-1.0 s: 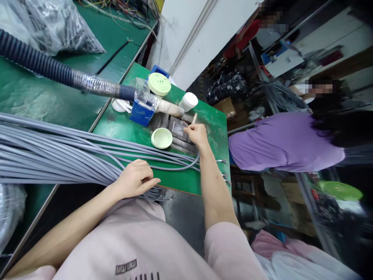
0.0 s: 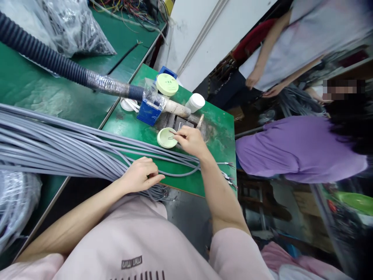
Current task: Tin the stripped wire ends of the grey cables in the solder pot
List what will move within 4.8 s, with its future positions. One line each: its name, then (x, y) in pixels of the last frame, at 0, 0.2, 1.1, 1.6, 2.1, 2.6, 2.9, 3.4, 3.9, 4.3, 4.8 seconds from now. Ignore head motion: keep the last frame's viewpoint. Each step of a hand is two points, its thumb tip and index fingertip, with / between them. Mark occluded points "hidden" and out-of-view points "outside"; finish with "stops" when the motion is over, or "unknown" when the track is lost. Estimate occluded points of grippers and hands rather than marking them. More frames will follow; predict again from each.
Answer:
grey cable with stripped wire ends: (188, 174) (187, 174) (193, 168) (197, 171) (194, 202) (186, 166) (184, 175) (190, 193) (184, 204) (174, 202) (217, 195)
left hand: (163, 176)/(153, 180) (163, 176)/(153, 179) (163, 175)/(154, 179) (163, 175)/(154, 179) (185, 170)/(183, 161) (184, 167)/(180, 165) (176, 160)/(174, 164) (180, 171)/(185, 171) (177, 183)/(181, 185) (167, 176)/(170, 177) (171, 177)/(174, 173)
right hand: (174, 135)/(176, 142) (170, 136)/(172, 142) (190, 131)/(190, 135) (193, 132)/(195, 139) (187, 163)/(190, 177) (184, 166)/(183, 174) (184, 175)/(180, 160) (185, 173)/(183, 162) (178, 170)/(180, 176) (183, 175)/(179, 172) (195, 167)/(190, 160)

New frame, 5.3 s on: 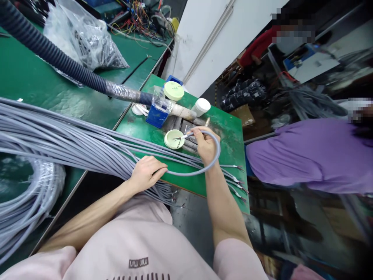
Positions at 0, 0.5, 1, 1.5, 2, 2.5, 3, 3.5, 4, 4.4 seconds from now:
grey cable with stripped wire ends: (214, 161) (206, 160) (216, 153) (211, 142) (212, 143) (205, 208) (183, 207) (183, 207) (184, 217) (181, 217)
left hand: (167, 171)/(170, 169) (166, 172)/(170, 170) (165, 170)/(169, 162) (167, 169)/(173, 156) (167, 169)/(172, 157) (175, 172)/(177, 182) (178, 180)/(177, 194) (180, 184)/(178, 197) (183, 187)/(175, 202) (178, 181)/(171, 179)
right hand: (195, 129)/(191, 131) (186, 128)/(183, 131) (211, 121)/(206, 124) (210, 120)/(207, 122) (210, 121)/(206, 124) (191, 189)/(181, 185) (179, 208)/(170, 207) (177, 208)/(168, 208) (178, 199)/(173, 210) (171, 192)/(168, 201)

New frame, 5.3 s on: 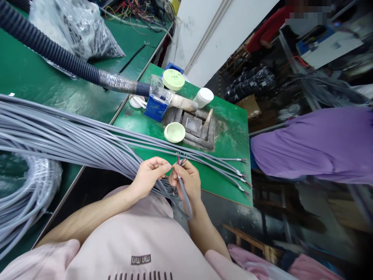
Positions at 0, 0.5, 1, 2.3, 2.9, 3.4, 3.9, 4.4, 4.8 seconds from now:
grey cable with stripped wire ends: (186, 199) (206, 171) (202, 167) (208, 157) (197, 196) (180, 188) (184, 193) (193, 204) (193, 205)
left hand: (171, 165)/(168, 168) (171, 165)/(172, 159) (169, 167)/(169, 163) (168, 167)/(169, 165) (170, 170)/(172, 164) (179, 165)/(173, 166) (176, 165)/(174, 165) (173, 164)/(171, 166) (173, 164)/(171, 166)
right hand: (174, 165)/(175, 168) (181, 134)/(188, 139) (175, 132)/(180, 135) (196, 125)/(200, 126) (178, 161)/(182, 136) (172, 173)/(177, 145) (173, 173)/(177, 147) stops

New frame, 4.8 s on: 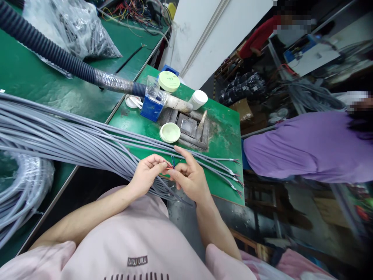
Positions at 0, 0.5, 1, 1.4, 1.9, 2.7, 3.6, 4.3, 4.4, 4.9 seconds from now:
grey cable with stripped wire ends: (186, 202) (187, 202) (187, 204) (187, 204) (187, 203) (188, 202) (210, 190) (193, 171) (192, 171) (202, 164)
left hand: (167, 163)/(166, 164) (167, 163)/(165, 163) (166, 162)/(165, 164) (167, 161)/(165, 160) (168, 163)/(166, 164) (168, 159)/(166, 158) (182, 150)/(177, 152) (165, 162)/(168, 159) stops
right hand: (168, 170)/(172, 147) (168, 170)/(172, 148) (169, 168)/(173, 147) (168, 168)/(171, 147) (169, 166)/(172, 147) (167, 168)/(168, 146) (187, 151)/(186, 155) (172, 129)/(171, 132) (172, 129)/(171, 132) (192, 123)/(192, 127)

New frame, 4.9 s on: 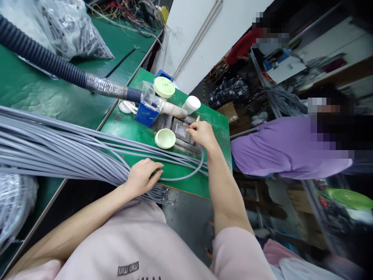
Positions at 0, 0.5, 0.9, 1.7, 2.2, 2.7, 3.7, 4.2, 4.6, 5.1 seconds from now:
grey cable with stripped wire ends: (197, 170) (194, 165) (211, 174) hidden hidden hidden hidden hidden hidden hidden
grey cable with stripped wire ends: hidden hidden hidden (204, 175) (201, 204) (179, 200) (193, 195) (191, 179) (195, 177) (193, 170)
left hand: (161, 172)/(164, 168) (160, 172)/(164, 169) (161, 171)/(164, 167) (180, 176)/(178, 173) (180, 192)/(180, 187) (173, 175)/(165, 174) (175, 174)/(172, 173) (162, 174)/(163, 174) stops
right hand: (187, 130)/(187, 133) (186, 131)/(186, 133) (214, 138)/(211, 144) (214, 179)/(208, 174) (200, 201)/(193, 194) (175, 203)/(168, 194) (178, 161)/(177, 167) (168, 138)/(170, 142) (176, 134)/(179, 140) (189, 131)/(190, 136)

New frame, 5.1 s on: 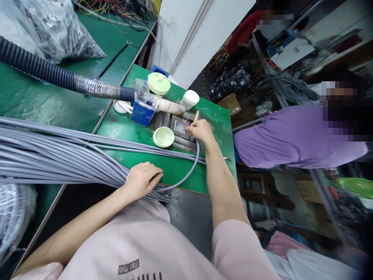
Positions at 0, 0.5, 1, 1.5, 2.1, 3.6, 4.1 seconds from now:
grey cable with stripped wire ends: (194, 167) (193, 165) (192, 165) (207, 180) (197, 202) (174, 214) (163, 206)
left hand: (162, 175)/(162, 174) (162, 175)/(162, 174) (162, 174)/(162, 174) (162, 174)/(163, 173) (171, 170)/(168, 163) (172, 181)/(173, 185) (161, 176)/(166, 179)
right hand: (188, 128)/(188, 133) (188, 128)/(189, 132) (187, 128)/(188, 133) (192, 139)/(198, 147) (174, 161)/(178, 170) (169, 164)/(166, 166) (171, 164)/(167, 163)

